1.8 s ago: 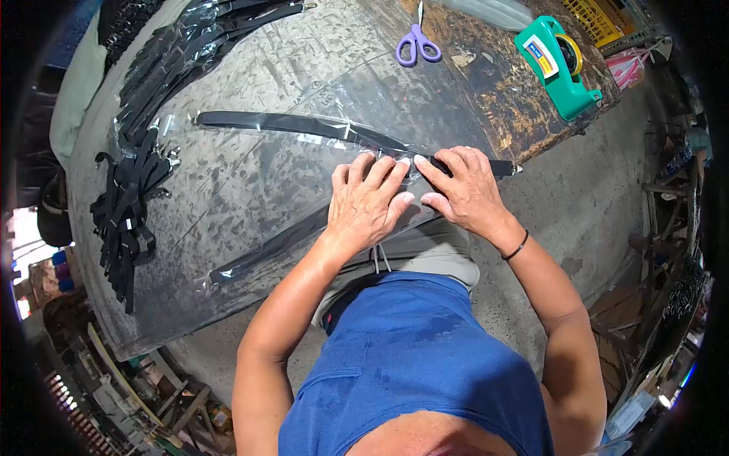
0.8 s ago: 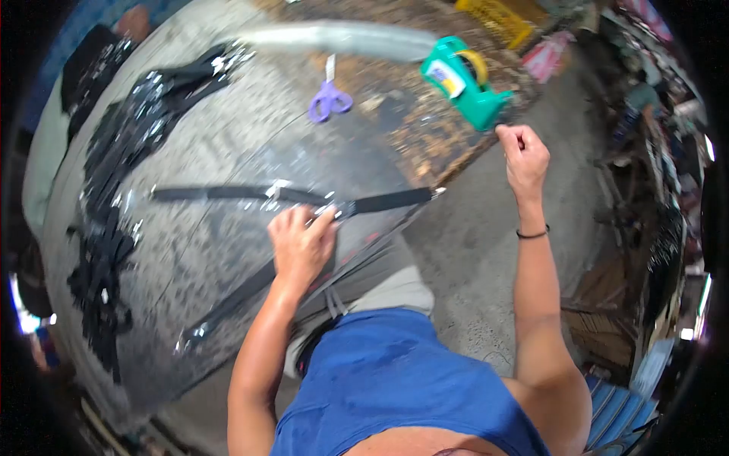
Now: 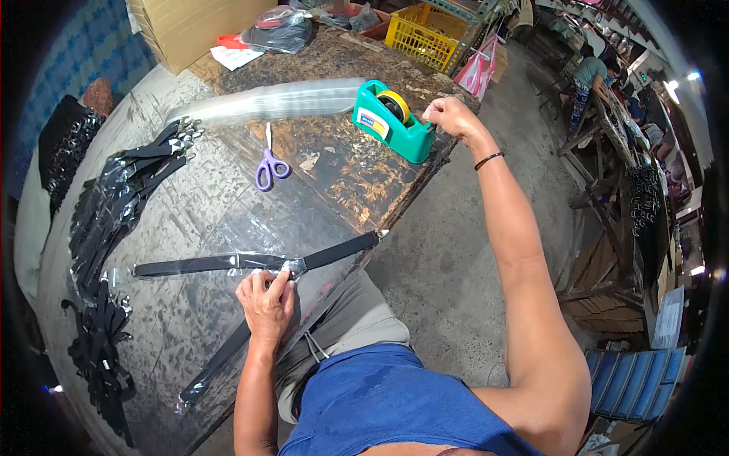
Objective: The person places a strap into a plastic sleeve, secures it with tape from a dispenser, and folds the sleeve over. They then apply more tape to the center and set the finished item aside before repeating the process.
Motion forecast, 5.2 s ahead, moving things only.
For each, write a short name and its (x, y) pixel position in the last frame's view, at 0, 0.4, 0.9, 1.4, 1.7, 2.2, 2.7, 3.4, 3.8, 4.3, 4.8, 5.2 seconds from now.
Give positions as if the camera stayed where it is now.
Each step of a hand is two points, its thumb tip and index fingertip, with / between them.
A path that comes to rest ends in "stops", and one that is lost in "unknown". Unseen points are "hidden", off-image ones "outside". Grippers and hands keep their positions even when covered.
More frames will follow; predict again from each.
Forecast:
piece of clear tape: hidden (435, 128) (433, 135) hidden hidden hidden hidden (292, 272) (292, 257) (285, 265) stops
right hand: (423, 117)/(429, 121) (434, 130)/(438, 132) (434, 132)/(438, 130) (401, 263)/(404, 256) (368, 310)/(371, 305) (375, 297)/(382, 304) (376, 308)/(382, 311) (296, 265)/(293, 233) (295, 251)/(295, 236) (289, 266)/(296, 255) stops

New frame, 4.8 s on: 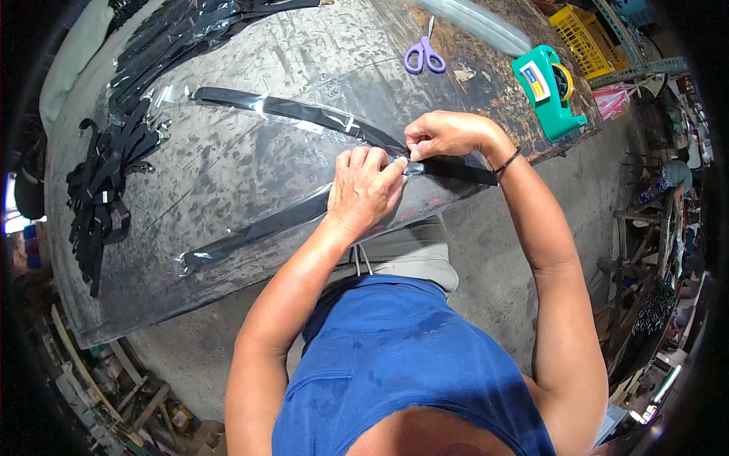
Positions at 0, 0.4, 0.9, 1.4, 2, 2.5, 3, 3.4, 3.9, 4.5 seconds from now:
right hand: (414, 159)/(423, 152) (415, 164)/(421, 154) (414, 159)/(424, 146) (436, 156)/(436, 133) (416, 195)/(422, 143) (410, 211)/(421, 147) (412, 222)/(421, 156) (458, 182)/(475, 130) (573, 161)/(579, 145) (581, 107)/(576, 109)

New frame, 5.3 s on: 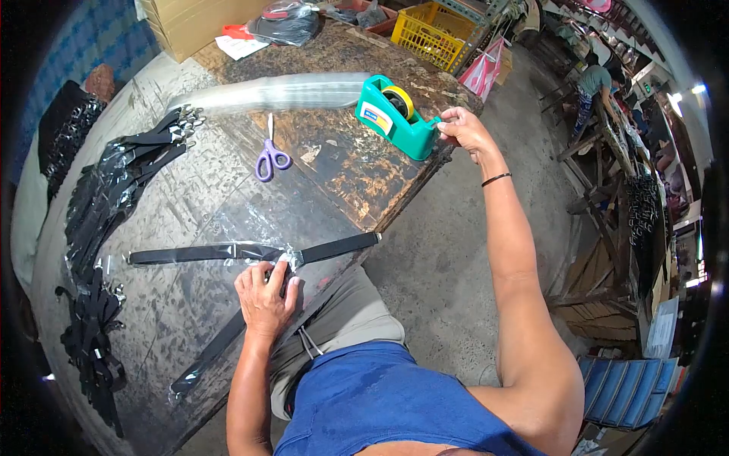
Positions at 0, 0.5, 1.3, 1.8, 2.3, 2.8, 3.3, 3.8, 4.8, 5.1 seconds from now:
black Y-shaped suspender strap in clear plastic sleeves: (246, 251) (246, 251) (233, 258) stops
piece of clear tape: (439, 123) (437, 132) (310, 280) (279, 284) (289, 304) (283, 265) (279, 263) (278, 262) (280, 261) hidden
left hand: (293, 281)/(284, 262) (294, 281)/(283, 262) (272, 280)/(263, 265) (273, 292)/(278, 292) (280, 308)/(286, 304) (288, 300)/(271, 279) (294, 302)/(274, 281) stops
right hand: (437, 122)/(441, 116) (437, 132)/(440, 118) (318, 276)/(296, 243) (299, 264)/(290, 237) (291, 297)/(293, 295) (281, 259)/(289, 255) (281, 261)/(289, 256) (281, 261)/(288, 253) (283, 252)/(285, 230) (276, 272)/(252, 234)

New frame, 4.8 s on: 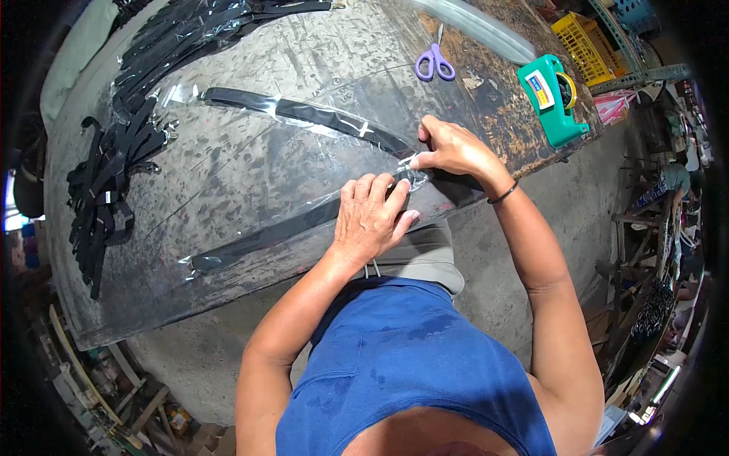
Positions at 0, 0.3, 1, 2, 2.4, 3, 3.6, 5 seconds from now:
black Y-shaped suspender strap in clear plastic sleeves: (370, 133) (370, 133) (378, 135) (378, 134) (371, 131) (361, 146) (340, 180) (329, 122)
left hand: (411, 217)/(406, 183) (409, 215)/(407, 183) (392, 210)/(404, 181) (359, 187)/(366, 170) (231, 98)/(232, 79) (218, 191)/(206, 172) (229, 274)/(220, 233) (205, 231)/(201, 218)
right hand: (419, 157)/(431, 137) (417, 174)/(419, 123) (432, 189)/(442, 129) (455, 172)/(461, 138) (443, 173)/(450, 147) (439, 171)/(445, 146) (424, 180)/(434, 159) (426, 146)/(434, 126)

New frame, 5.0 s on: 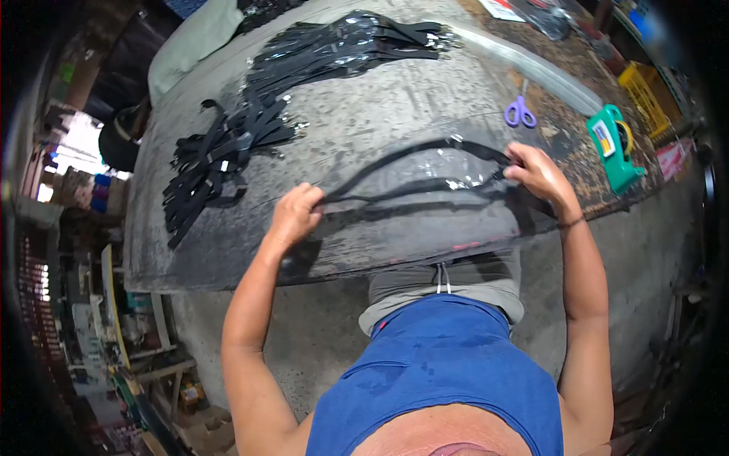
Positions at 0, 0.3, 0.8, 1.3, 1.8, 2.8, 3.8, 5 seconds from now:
black Y-shaped suspender strap in clear plastic sleeves: (439, 145) (410, 113) (425, 177) (450, 183) (436, 177) (429, 157) (421, 152) (442, 153)
left hand: (319, 210)/(320, 197) (293, 173)/(300, 159) (307, 250)/(302, 223) (361, 187)/(348, 160) (362, 163)/(345, 135) (343, 142)/(330, 121) (311, 95)/(305, 101) (482, 201)/(485, 176)
right hand: (508, 174)/(515, 159) (485, 137)/(484, 131) (487, 223)/(489, 173) (501, 220)/(521, 188) (512, 214)/(531, 184) (531, 201)/(539, 185) (532, 203)/(541, 187) (515, 212)/(519, 190)

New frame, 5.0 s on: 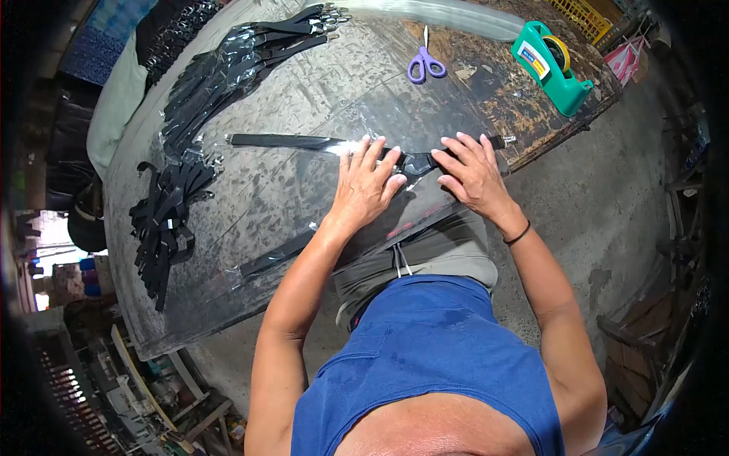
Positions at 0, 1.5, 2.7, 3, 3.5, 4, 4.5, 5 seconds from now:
black Y-shaped suspender strap in clear plastic sleeves: (339, 146) (326, 143) (388, 192) stops
left hand: (401, 179)/(396, 150) (391, 161)/(388, 143) (400, 145)/(403, 143) (401, 141)/(395, 140) (402, 143)/(396, 144) (410, 141)/(395, 150) (398, 142)/(392, 144) (401, 142)/(398, 149)

